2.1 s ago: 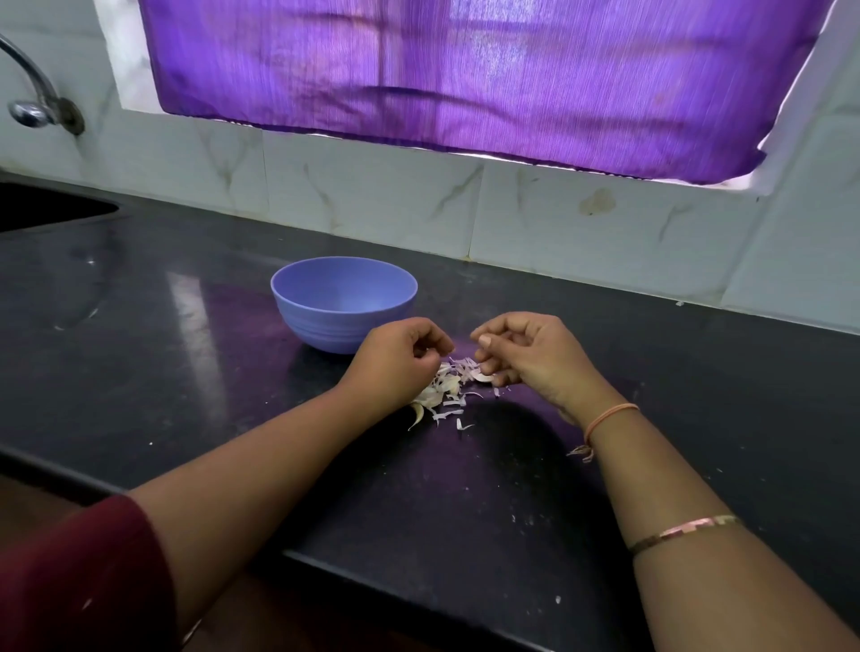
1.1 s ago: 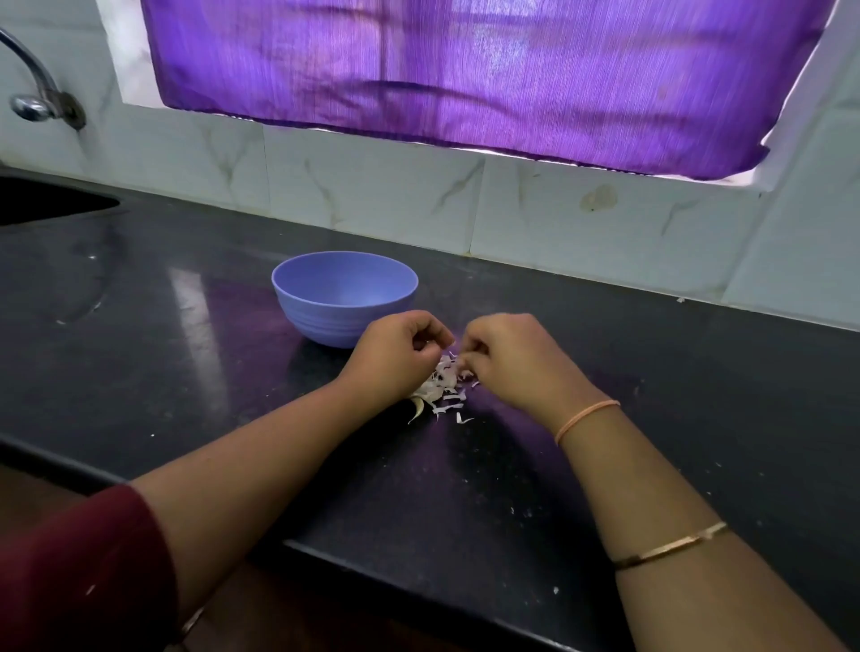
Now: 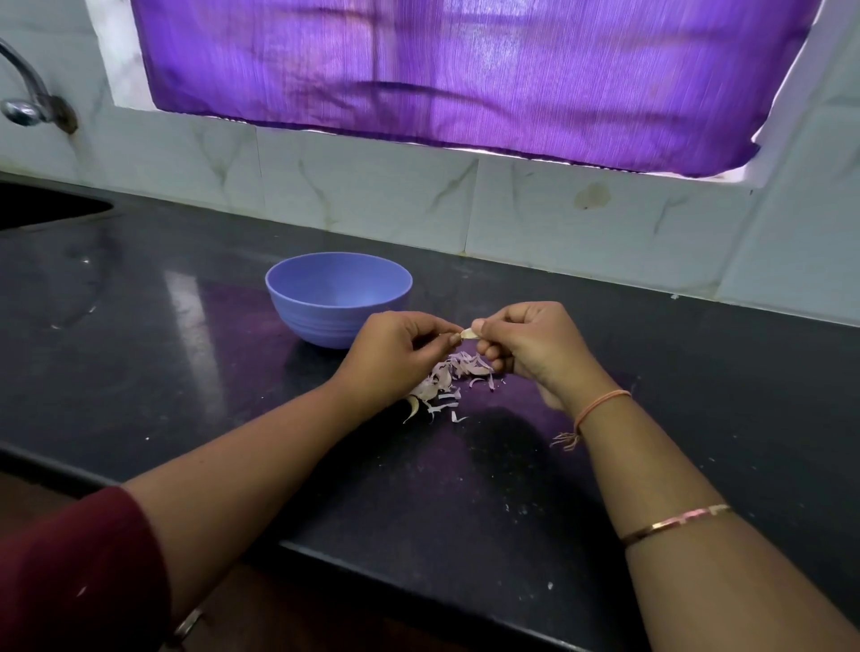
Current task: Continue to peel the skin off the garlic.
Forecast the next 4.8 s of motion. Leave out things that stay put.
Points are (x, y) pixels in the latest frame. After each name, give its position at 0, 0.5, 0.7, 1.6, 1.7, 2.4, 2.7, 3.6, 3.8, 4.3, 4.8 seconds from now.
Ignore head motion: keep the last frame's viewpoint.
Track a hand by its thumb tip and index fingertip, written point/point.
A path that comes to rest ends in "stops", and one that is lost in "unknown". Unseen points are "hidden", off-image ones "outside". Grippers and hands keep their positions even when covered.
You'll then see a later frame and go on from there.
left hand: (458, 334)/(464, 329) (454, 336)/(463, 333) (456, 331)/(468, 324) (455, 324)/(462, 324) (448, 319)/(456, 322) (437, 316)/(445, 317) (435, 313)/(440, 312) (454, 328)/(436, 348) (448, 327)/(448, 331) (452, 324)/(459, 325) (446, 323)/(451, 327)
right hand: (473, 327)/(472, 339) (468, 327)/(479, 335) (474, 329)/(489, 329) (463, 332)/(453, 337) (463, 321)/(452, 331) (455, 346)/(448, 337) (464, 355)/(451, 349) (479, 316)/(484, 313) (475, 325)/(480, 318) (465, 326)/(462, 311) (455, 331)/(452, 323)

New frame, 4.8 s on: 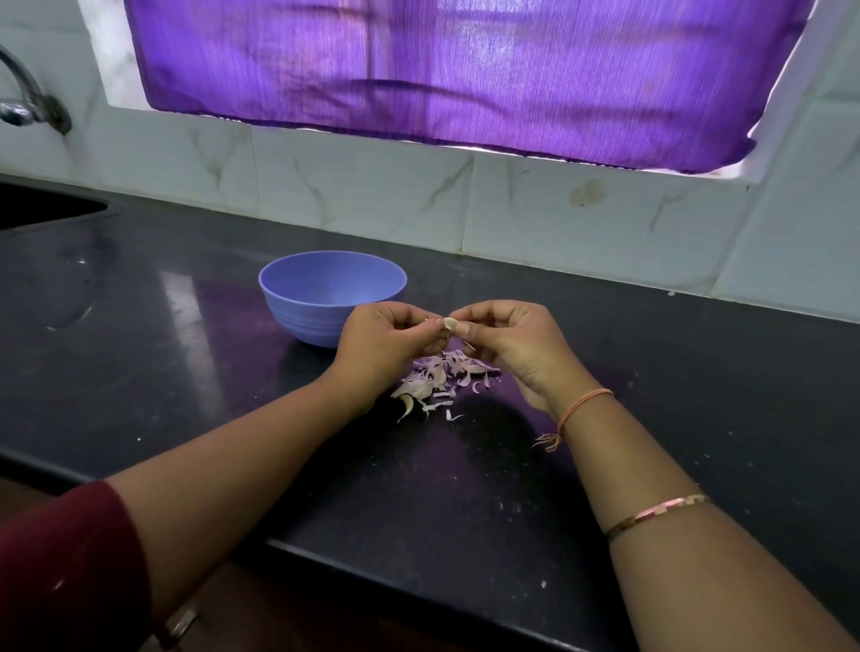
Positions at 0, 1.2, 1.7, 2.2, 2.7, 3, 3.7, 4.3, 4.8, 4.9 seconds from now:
right hand: (449, 328)/(447, 320) (465, 314)/(459, 309) (463, 320)/(458, 323) (460, 322)/(453, 326) (465, 336)/(445, 313) (452, 323)/(446, 318) (462, 327)/(467, 292) (455, 322)/(450, 304) (452, 319)/(461, 313) (450, 325)/(460, 314)

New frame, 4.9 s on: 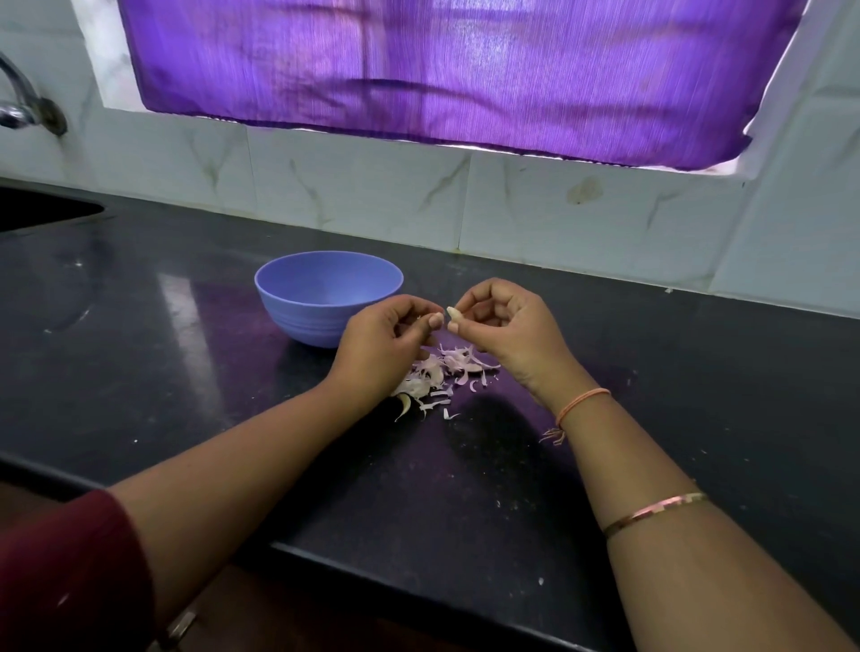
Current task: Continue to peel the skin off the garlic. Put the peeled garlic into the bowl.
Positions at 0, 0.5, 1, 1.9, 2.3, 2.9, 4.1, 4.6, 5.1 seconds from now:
left hand: (433, 314)/(441, 310) (439, 310)/(438, 328) (422, 309)/(424, 339) (427, 319)/(432, 336) (432, 321)/(437, 332) stops
right hand: (446, 324)/(456, 313) (447, 329)/(443, 319) (472, 310)/(466, 306) (418, 265)/(407, 264) (480, 341)/(473, 347) (473, 358)/(462, 365) (463, 350)/(456, 350) (488, 279)/(481, 283) (485, 291)/(481, 297)

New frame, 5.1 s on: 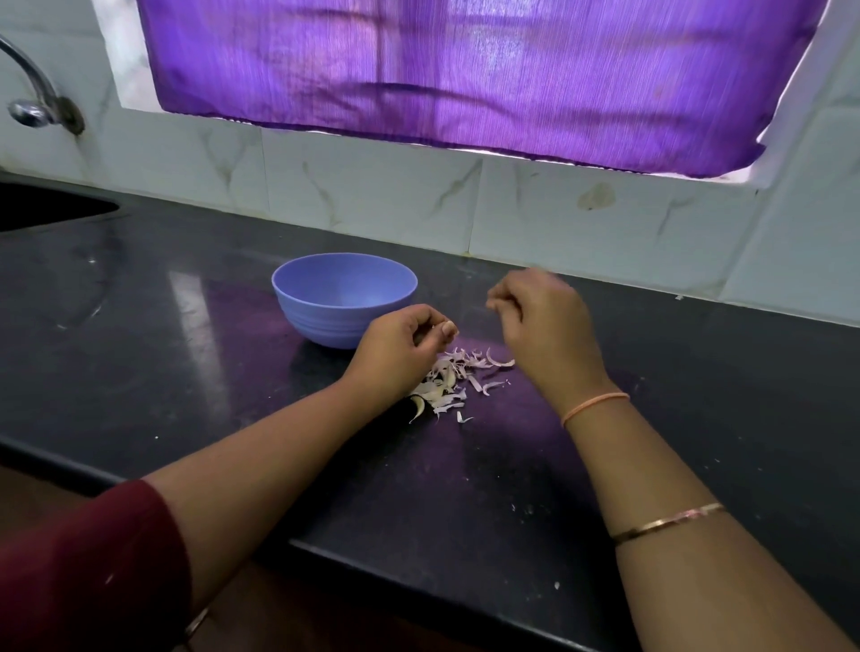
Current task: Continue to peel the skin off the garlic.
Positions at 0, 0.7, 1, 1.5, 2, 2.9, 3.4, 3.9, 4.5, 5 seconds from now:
right hand: (499, 296)/(495, 302) (474, 320)/(466, 319) (476, 321)/(468, 318) (468, 325)/(462, 325) (464, 317)/(460, 312) (474, 310)/(459, 305) (469, 321)/(461, 311) stops

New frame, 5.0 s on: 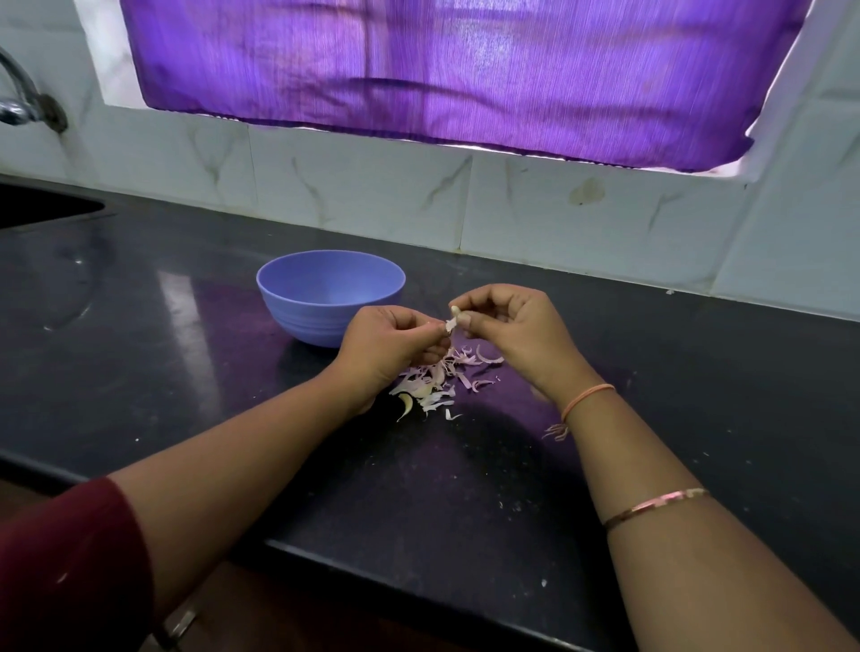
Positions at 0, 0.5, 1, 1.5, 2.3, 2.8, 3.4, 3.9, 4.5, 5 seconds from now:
curved pale garlic clove: (456, 316) (455, 309) (448, 310) (447, 316) (461, 304) (483, 295) (447, 315) (447, 323) (448, 327) (459, 314)
left hand: (444, 327)/(449, 337) (445, 313)/(451, 311) (442, 312)/(452, 314) (442, 317)/(452, 320) (437, 322)/(442, 323) (434, 321)/(440, 327) (438, 311)/(444, 309) (439, 315)/(445, 314) (439, 319)/(447, 322) (435, 316)/(441, 327)
right hand: (458, 320)/(450, 309) (461, 318)/(454, 305) (455, 316)/(449, 305) (451, 321)/(447, 310) (466, 305)/(458, 301) (488, 291)/(479, 289) (450, 326)/(450, 316) (448, 334)/(452, 331) (450, 339)/(450, 334) (458, 323)/(456, 316)

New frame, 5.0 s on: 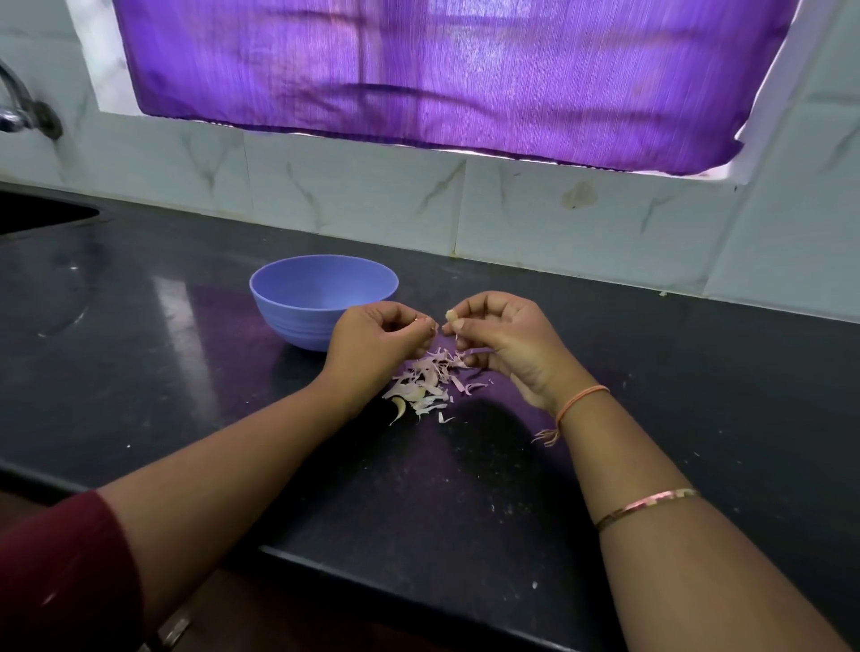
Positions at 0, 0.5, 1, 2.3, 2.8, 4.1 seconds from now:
right hand: (450, 326)/(449, 319) (456, 327)/(448, 320) (457, 330)/(447, 323) (443, 329)/(443, 329) (470, 309)/(460, 310) (438, 332)/(435, 317)

